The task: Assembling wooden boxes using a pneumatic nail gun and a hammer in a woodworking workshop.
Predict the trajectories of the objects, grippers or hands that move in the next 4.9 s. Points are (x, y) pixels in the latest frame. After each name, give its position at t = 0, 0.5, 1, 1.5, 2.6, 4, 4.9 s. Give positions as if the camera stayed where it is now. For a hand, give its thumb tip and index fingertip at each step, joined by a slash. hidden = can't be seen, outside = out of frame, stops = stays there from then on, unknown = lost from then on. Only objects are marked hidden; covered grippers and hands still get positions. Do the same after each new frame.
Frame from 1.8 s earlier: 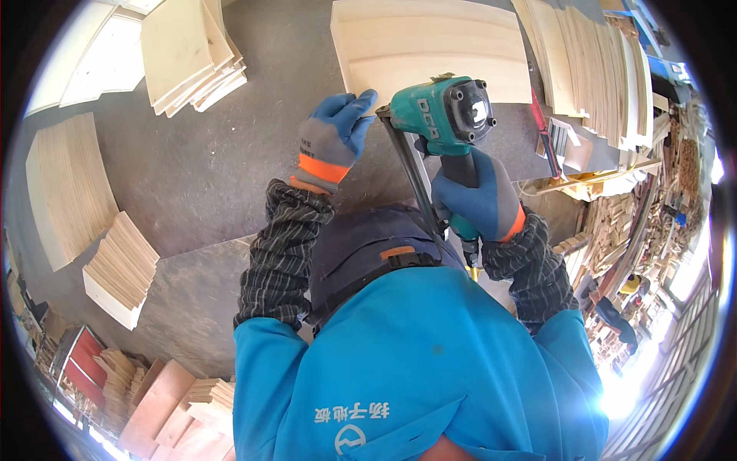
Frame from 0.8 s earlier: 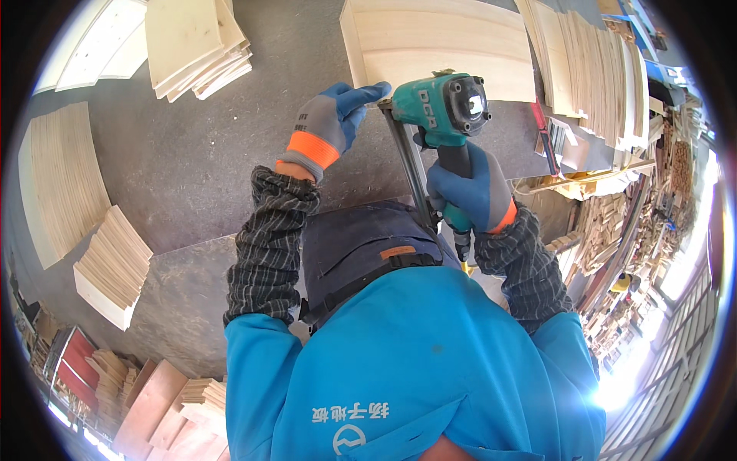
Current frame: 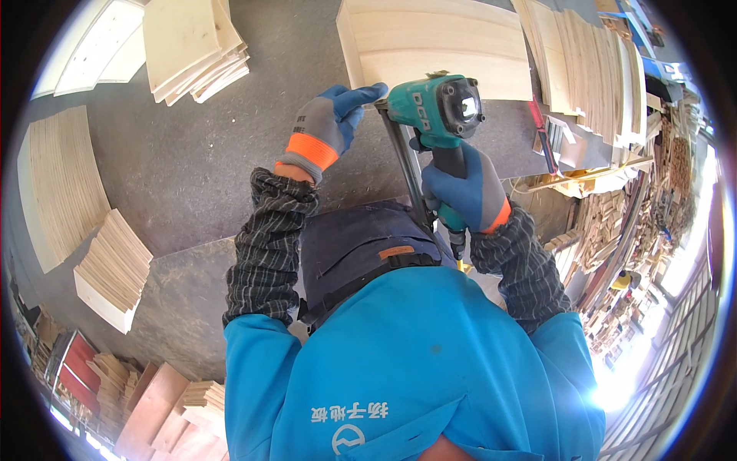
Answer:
teal pneumatic nail gun: (431, 120) (479, 123) (507, 126) (493, 118) (521, 118) (546, 117) (555, 119)
left hand: (359, 108)/(381, 92) (387, 113)/(388, 82) (407, 101)/(412, 77) (406, 101)/(411, 77) (444, 98)/(446, 76) stops
right hand: (429, 173)/(422, 150) (471, 173)/(464, 159) (499, 170)/(491, 162) (488, 162)/(482, 156) (515, 157)/(507, 150) (544, 156)/(531, 138) (551, 154)/(538, 138)

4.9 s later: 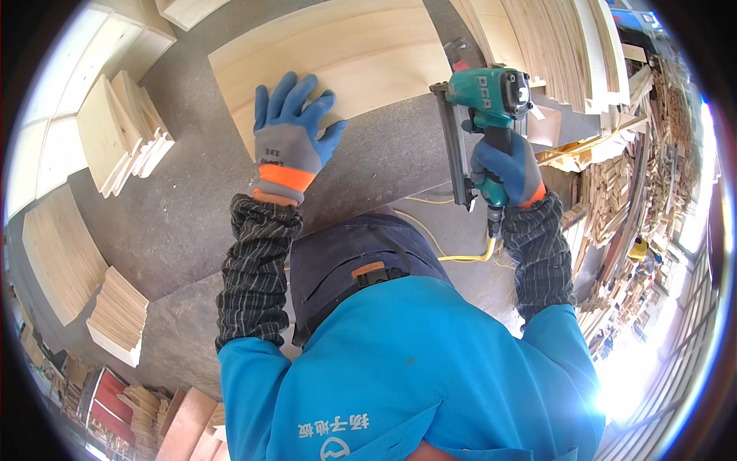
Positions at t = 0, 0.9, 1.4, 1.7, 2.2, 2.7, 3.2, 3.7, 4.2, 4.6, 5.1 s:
teal pneumatic nail gun: (484, 104) (348, 163) (303, 177) (303, 180) (302, 191) (443, 173) (490, 142) (519, 155) stops
wooden box with plywood panel: (329, 65) (333, 73) (331, 75) (331, 73) (333, 72) (341, 67) (344, 57) (332, 70) (346, 62) (350, 29) (356, 22)
left hand: (340, 121)/(332, 99) (300, 156)/(278, 130) (302, 155)/(283, 132) (303, 156)/(282, 129) (301, 155)/(282, 130) (258, 106)/(225, 97) (256, 98)/(246, 85) (249, 30)/(229, 8) (337, 171)/(312, 119) (309, 127)/(298, 88) (378, 111)/(374, 87)
right hand: (483, 150)/(470, 132) (386, 204)/(381, 186) (362, 211)/(359, 191) (363, 213)/(361, 192) (363, 215)/(359, 191) (451, 191)/(460, 164) (468, 115)/(483, 98) (367, 177)/(377, 148) (433, 135)/(439, 112) (416, 105)/(408, 90) (416, 104)/(407, 85)

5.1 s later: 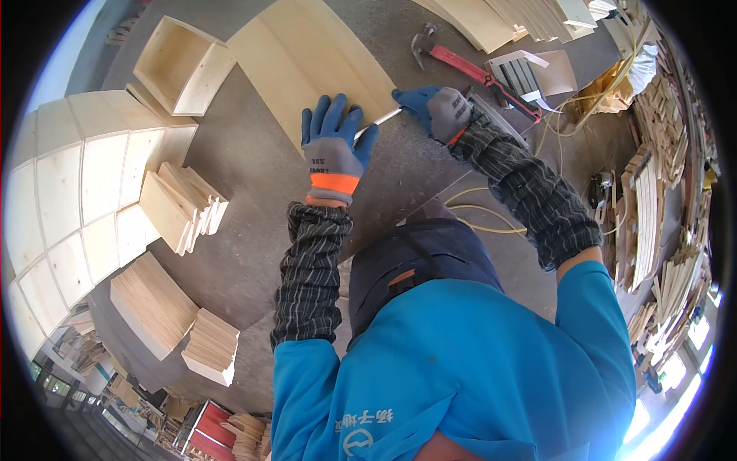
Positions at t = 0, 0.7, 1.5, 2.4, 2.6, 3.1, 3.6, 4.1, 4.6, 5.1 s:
teal pneumatic nail gun: (493, 120) (462, 123) (422, 104) (415, 106) (414, 107) (415, 108) (444, 115) (354, 144) (336, 153) (359, 146)
wooden box with plywood panel: (313, 67) (315, 70) (317, 81) (319, 83) (319, 83) (320, 82) stops
left hand: (373, 129)/(359, 111) (373, 125)/(361, 113) (376, 123)/(365, 112) (377, 123)/(366, 112) (377, 123)/(366, 112) (377, 122)/(366, 112) (369, 136)/(356, 119) (333, 152)/(324, 134) stops
right hand: (411, 106)/(397, 93) (472, 153)/(483, 118) (455, 149)/(459, 148) (449, 147)/(452, 145) (449, 148)/(451, 144) (448, 148)/(452, 147) (469, 160)/(470, 161) (394, 183)/(397, 169) (374, 191)/(379, 173) (389, 183)/(398, 172)

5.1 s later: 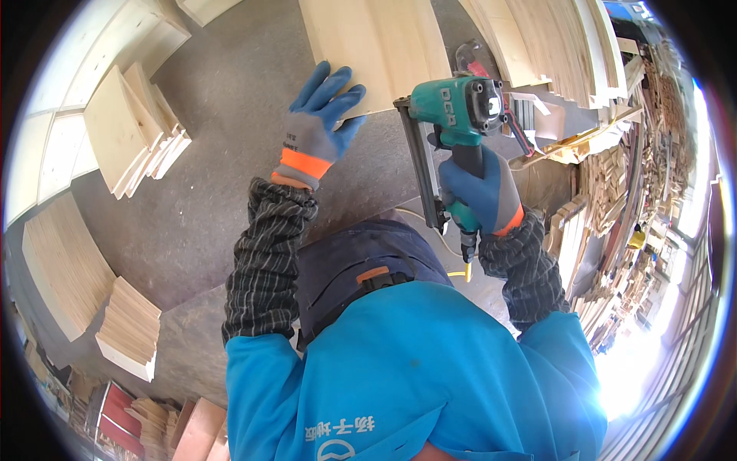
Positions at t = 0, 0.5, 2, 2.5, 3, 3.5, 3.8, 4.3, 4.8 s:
teal pneumatic nail gun: (453, 121) (454, 117) (517, 131) (490, 163) (486, 170) (470, 119) (483, 167) stops
wooden box with plywood panel: (375, 46) (373, 47) (365, 45) (347, 54) (320, 52) (315, 73) (305, 86) (318, 79) (320, 79)
left hand: (359, 115)/(362, 94) (358, 114)/(362, 92) (327, 115)/(336, 91) (350, 82)/(314, 34) (379, 81)/(385, 41) (308, 156)/(295, 125) (238, 203)/(218, 199) (252, 139)/(227, 125) (281, 132)/(243, 108)
right hand: (444, 167)/(439, 159) (452, 164)/(441, 146) (500, 170)/(493, 156) (483, 190)/(487, 174) (479, 200)/(482, 182) (468, 144)/(477, 124) (433, 122)/(459, 82) (412, 95)/(424, 57) (426, 92)/(433, 56)

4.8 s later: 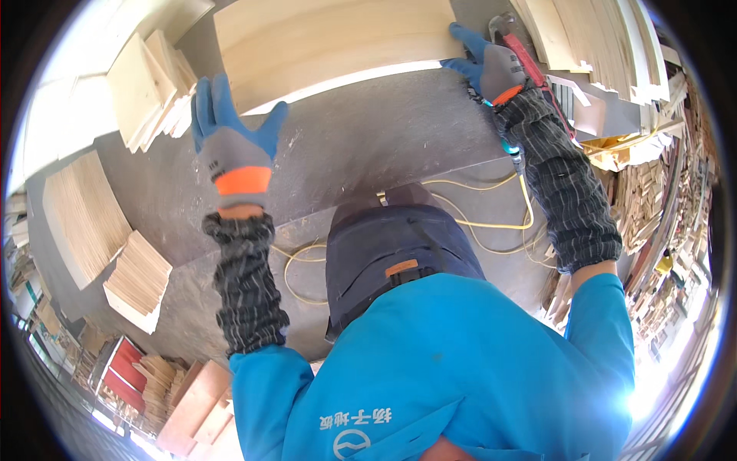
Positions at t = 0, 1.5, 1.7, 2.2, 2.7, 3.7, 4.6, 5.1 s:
teal pneumatic nail gun: (504, 138) (522, 88) (510, 74) (509, 71) (507, 67) outside outside outside
wooden box with plywood panel: (336, 46) (337, 30) (334, 31) (333, 34) (332, 33) (330, 32) (315, 19) (311, 1)
left hand: (287, 94)/(249, 71) (381, 66)/(377, 54) stops
right hand: (448, 62)/(456, 26) (521, 130)/(511, 124) (513, 120)/(503, 118) (510, 116)/(503, 117) (508, 111)/(499, 108) (495, 35)/(501, 18) outside outside

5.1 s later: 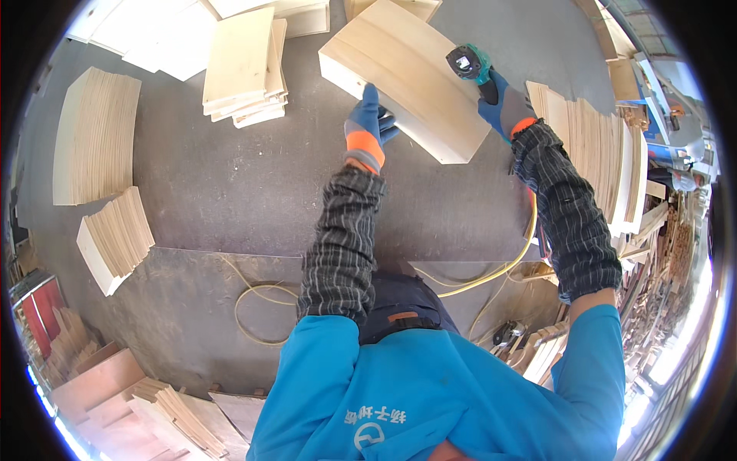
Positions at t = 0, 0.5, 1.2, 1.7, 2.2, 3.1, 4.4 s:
teal pneumatic nail gun: (472, 69) (520, 127) (499, 199) stops
wooden box with plywood panel: (405, 81) (409, 80) (418, 116) (418, 97) (408, 108) (394, 117) (406, 121)
left hand: (364, 92)/(369, 104) (339, 54)/(315, 51) (313, 90)/(302, 81) (376, 92)/(403, 76) (390, 105)/(402, 87) (370, 159)/(390, 133) (371, 169)/(352, 135)
right hand: (482, 100)/(487, 70) (513, 152)/(529, 136) (488, 169)/(516, 150) (503, 148)/(512, 141) (470, 120)/(473, 108) (443, 161)/(443, 129) (453, 167)/(450, 142)

